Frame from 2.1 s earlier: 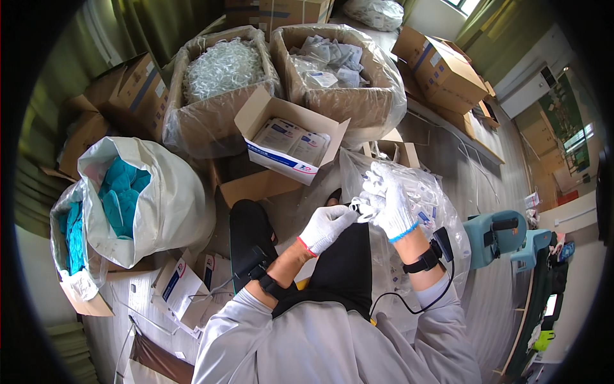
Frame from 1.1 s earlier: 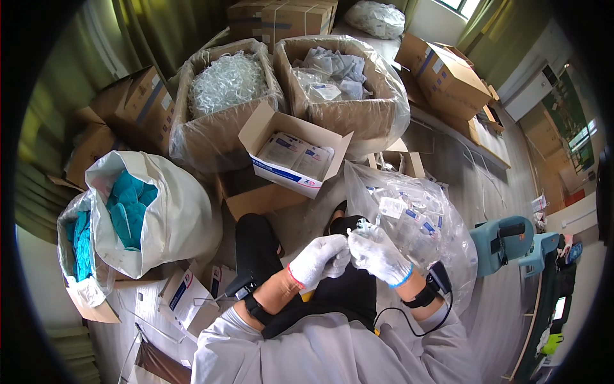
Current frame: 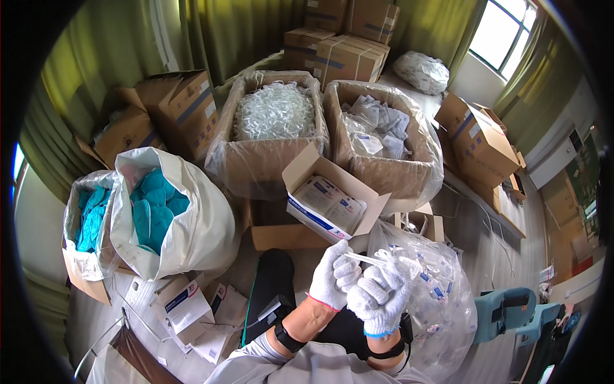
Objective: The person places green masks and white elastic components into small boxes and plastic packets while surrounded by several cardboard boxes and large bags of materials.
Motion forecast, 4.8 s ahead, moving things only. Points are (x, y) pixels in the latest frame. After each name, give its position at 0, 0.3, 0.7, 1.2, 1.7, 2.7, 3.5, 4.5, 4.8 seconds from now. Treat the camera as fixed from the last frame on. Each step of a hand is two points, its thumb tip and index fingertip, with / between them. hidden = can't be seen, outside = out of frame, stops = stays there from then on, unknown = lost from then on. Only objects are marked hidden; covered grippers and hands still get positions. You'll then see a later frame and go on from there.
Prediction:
bunch of white elastic straps: (376, 262) (420, 223) (351, 255) (330, 258) (283, 246) hidden hidden hidden hidden
printed plastic mask packet: (317, 194) (317, 194) (317, 194) (317, 194) (317, 194) (317, 194) (324, 182) (340, 314) (345, 314)
left hand: (341, 243)/(332, 265) (330, 259)/(322, 268) (269, 202)/(270, 212) (326, 261)/(322, 245) (286, 248)/(291, 245) (302, 228)/(301, 236) (323, 192)/(319, 183) (334, 305)/(334, 297) (341, 301)/(342, 295)
right hand: (394, 259)/(397, 284) (434, 231)/(424, 253) (357, 253)/(354, 266) (353, 247)/(326, 250) (338, 289)/(328, 285) (300, 339)/(299, 337) (315, 279)/(314, 283) (361, 289)/(359, 288) (361, 291)/(358, 288)

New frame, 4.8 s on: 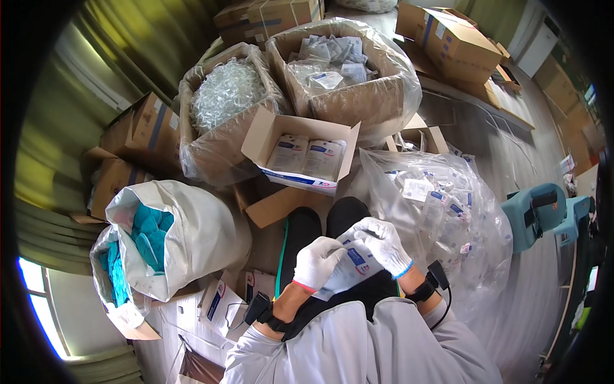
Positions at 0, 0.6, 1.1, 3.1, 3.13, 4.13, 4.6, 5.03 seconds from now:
printed plastic mask packet: (349, 266) (352, 273) (383, 247) (333, 207) (333, 209) (322, 220) (332, 212) (329, 209)
teal folded mask: hidden hidden hidden hidden hidden hidden (207, 255) (300, 259)
left hand: (341, 253)/(339, 247) (348, 248)/(347, 247) (371, 255)/(377, 246) (281, 197)/(295, 205) (284, 196)/(297, 202) (292, 211)/(295, 209) (179, 204)/(195, 211) (306, 216)/(307, 204)
right hand: (357, 237)/(353, 234) (356, 238)/(359, 237) (377, 194)/(374, 199) (339, 225)/(337, 206) (341, 226)/(339, 207) (345, 229)/(344, 221) (358, 223)/(357, 215) (357, 223)/(356, 215)

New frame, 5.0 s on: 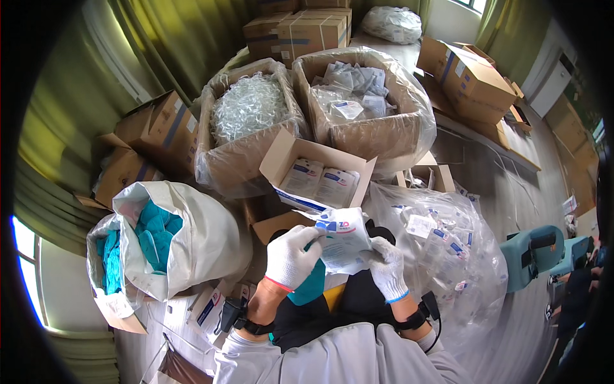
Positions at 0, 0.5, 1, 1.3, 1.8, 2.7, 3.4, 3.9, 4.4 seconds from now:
printed plastic mask packet: (342, 240) (342, 242) (344, 253) (358, 261) (419, 251) (440, 259) (440, 259) hidden hidden
teal folded mask: (308, 282) (312, 286) (310, 290) (314, 279) (312, 277) (332, 268) (347, 234) (330, 222) (352, 272)
teal folded mask: hidden hidden hidden (314, 243) (325, 232) (362, 245) (360, 230) (341, 217) (365, 261)
bunch of white elastic straps: hidden hidden hidden hidden hidden hidden (356, 269) (353, 274) (455, 173)
left hand: (319, 243)/(322, 232) (321, 246)/(321, 241) (328, 258)/(316, 247) (315, 248)/(313, 237) (314, 243)/(308, 240) (324, 244)/(321, 240) (335, 218)/(334, 214) (329, 230)/(328, 218) (360, 280)/(353, 254)
right hand: (363, 254)/(364, 246) (363, 250)/(362, 242) (357, 257)/(356, 250) (367, 261)/(366, 254) (438, 257)/(438, 253) (373, 240)/(374, 234) (365, 236)/(361, 228) (351, 245)/(348, 260) (448, 165)/(445, 171)

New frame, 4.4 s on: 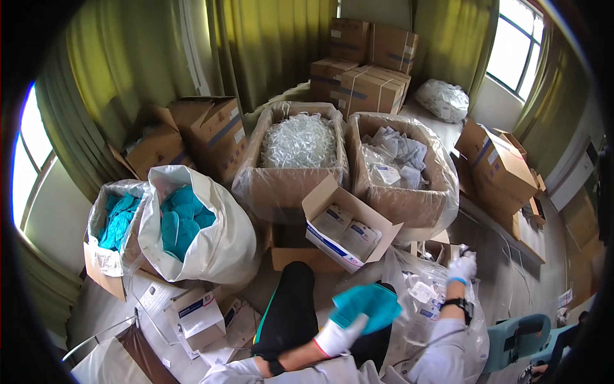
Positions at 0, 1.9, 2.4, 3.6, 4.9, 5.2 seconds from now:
teal folded mask: (365, 307) (390, 330) (213, 218) (188, 221) stops
teal folded mask: (374, 303) (395, 325) (216, 211) hidden hidden hidden
bunch of white elastic straps: (464, 252) (430, 250) (406, 313) (377, 280) (427, 256) (452, 260)
left hand: (366, 318)/(365, 296) (369, 321)/(376, 313) (227, 219)/(236, 227) (366, 283)/(364, 263) (385, 310)/(374, 315) (361, 297)/(364, 298)
right hand: (460, 243)/(456, 248) (446, 244)/(438, 246) (419, 306)/(411, 307) (394, 257)/(386, 259) (424, 250)/(429, 253) (459, 237)/(461, 249)

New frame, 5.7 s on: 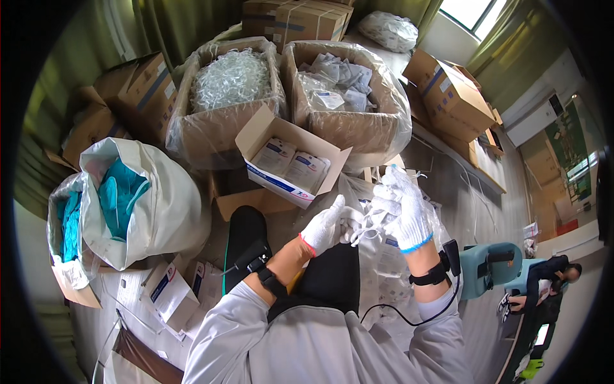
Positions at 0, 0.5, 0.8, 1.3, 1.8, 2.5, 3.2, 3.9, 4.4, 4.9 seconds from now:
bunch of white elastic straps: (374, 221) (375, 222) (354, 230) (353, 263) (461, 237) (306, 211) (233, 137) hidden hidden hidden
left hand: (341, 196)/(363, 221) (365, 238)/(367, 250) (352, 252)/(349, 254) (347, 268)/(340, 282) (247, 220)/(241, 222) (311, 220)/(294, 197) (230, 136)/(237, 141) (287, 172)/(277, 166) (301, 176)/(296, 174) (293, 177)/(288, 176)
right hand: (394, 169)/(400, 187) (395, 168)/(400, 185) (348, 228)/(345, 231) (357, 253)/(366, 261) (469, 225)/(467, 245) (330, 197)/(300, 204) (354, 236)/(348, 238) (345, 237)/(345, 238) stops

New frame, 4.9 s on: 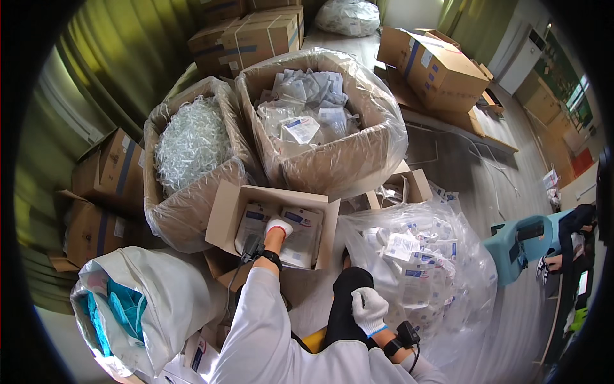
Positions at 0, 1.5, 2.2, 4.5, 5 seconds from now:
printed plastic mask packet: (299, 235) (327, 334) outside (321, 373) (302, 379)
printed plastic mask packet: hidden (286, 332) (322, 353) (312, 348) (289, 342)
left hand: (288, 229)/(283, 227) (254, 318)/(263, 297) (326, 336)/(330, 329) (292, 348)/(299, 350) (246, 336)/(251, 341)
right hand: (358, 293)/(357, 294) (354, 299)/(348, 295) (338, 333)/(349, 322) (354, 277)/(351, 280) (319, 354)/(310, 330)

